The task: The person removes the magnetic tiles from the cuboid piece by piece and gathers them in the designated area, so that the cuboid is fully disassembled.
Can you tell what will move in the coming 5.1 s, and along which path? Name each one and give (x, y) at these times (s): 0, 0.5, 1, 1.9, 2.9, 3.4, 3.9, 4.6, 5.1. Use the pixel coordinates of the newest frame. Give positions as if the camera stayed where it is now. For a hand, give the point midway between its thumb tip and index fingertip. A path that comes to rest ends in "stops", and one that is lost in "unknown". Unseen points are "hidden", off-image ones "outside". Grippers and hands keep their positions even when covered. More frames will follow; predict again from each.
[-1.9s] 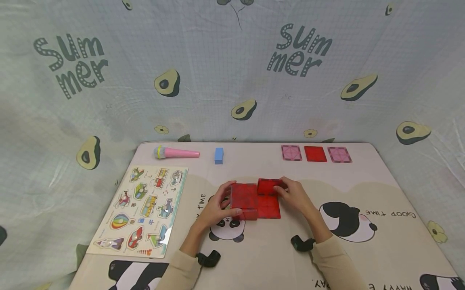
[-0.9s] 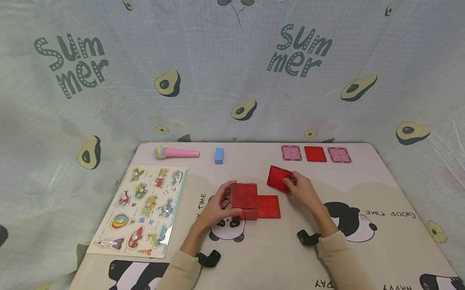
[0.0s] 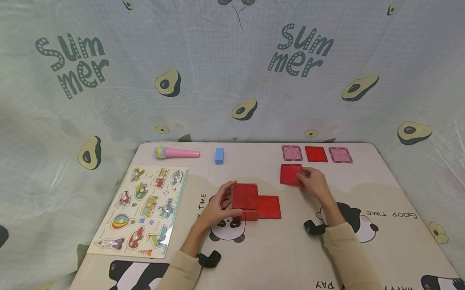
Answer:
right hand: (297, 172) (302, 171) (303, 173) (301, 171) (280, 190) (274, 202) (272, 207) (272, 207) (274, 204)

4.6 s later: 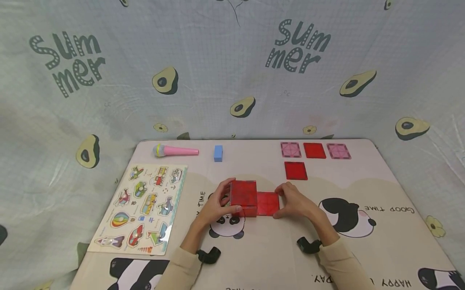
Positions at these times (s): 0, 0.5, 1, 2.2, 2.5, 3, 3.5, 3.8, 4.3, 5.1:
red square magnetic tile: (267, 204) (268, 203) (272, 200) (313, 169) (322, 168) stops
right hand: (271, 204) (273, 200) (278, 203) (320, 169) (328, 167) (331, 167) (328, 170) (327, 171) (326, 173) (324, 166)

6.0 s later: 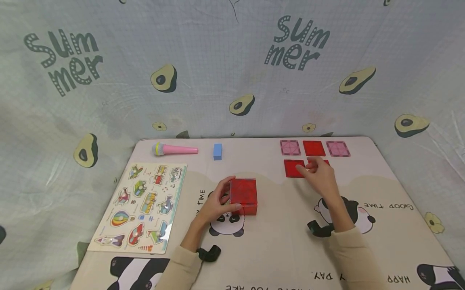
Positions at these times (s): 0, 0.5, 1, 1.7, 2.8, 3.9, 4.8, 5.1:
red square magnetic tile: (243, 191) (243, 191) (243, 191) (243, 191) (244, 189) (254, 180) (291, 167) (307, 164)
right hand: (300, 163) (286, 168) (271, 175) (253, 192) (250, 191) (259, 180) (297, 165) (314, 161)

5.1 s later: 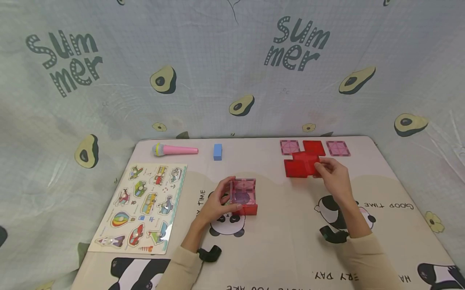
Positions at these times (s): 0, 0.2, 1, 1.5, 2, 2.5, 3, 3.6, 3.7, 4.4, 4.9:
red square magnetic tile: (307, 164) (317, 161) (344, 162) (349, 165) (348, 166) stops
right hand: (314, 161) (325, 160) (352, 159) (358, 163) (357, 164) (352, 167) (351, 169) (350, 163) (348, 162) (334, 158) (320, 159)

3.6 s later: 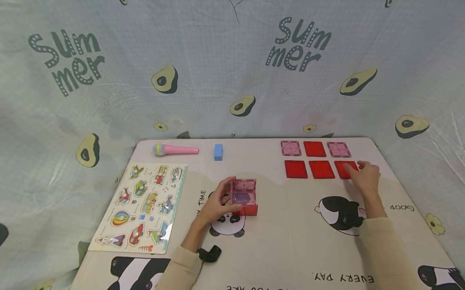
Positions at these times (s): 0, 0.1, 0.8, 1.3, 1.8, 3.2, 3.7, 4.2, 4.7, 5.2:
red square magnetic tile: (246, 210) (246, 210) (246, 210) (246, 210) (246, 210) (244, 210) (245, 211) (244, 212) (252, 214) (268, 207)
right hand: (351, 164) (349, 163) (334, 159) (320, 160) (301, 167) (250, 205) (249, 211) (249, 215) (255, 214) (271, 206)

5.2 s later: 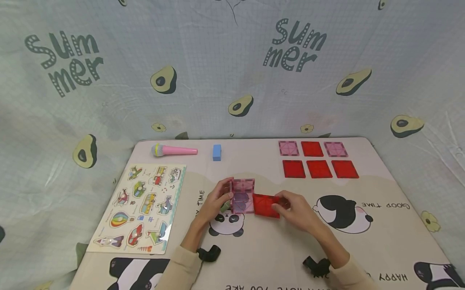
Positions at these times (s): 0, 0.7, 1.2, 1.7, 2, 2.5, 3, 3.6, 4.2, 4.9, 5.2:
red square magnetic tile: (267, 206) (285, 196) (294, 194) (299, 194) stops
right hand: (270, 205) (289, 192) (298, 187) (303, 187) (302, 189) (302, 192) (302, 192) (298, 181) (281, 177) (257, 179) (250, 181)

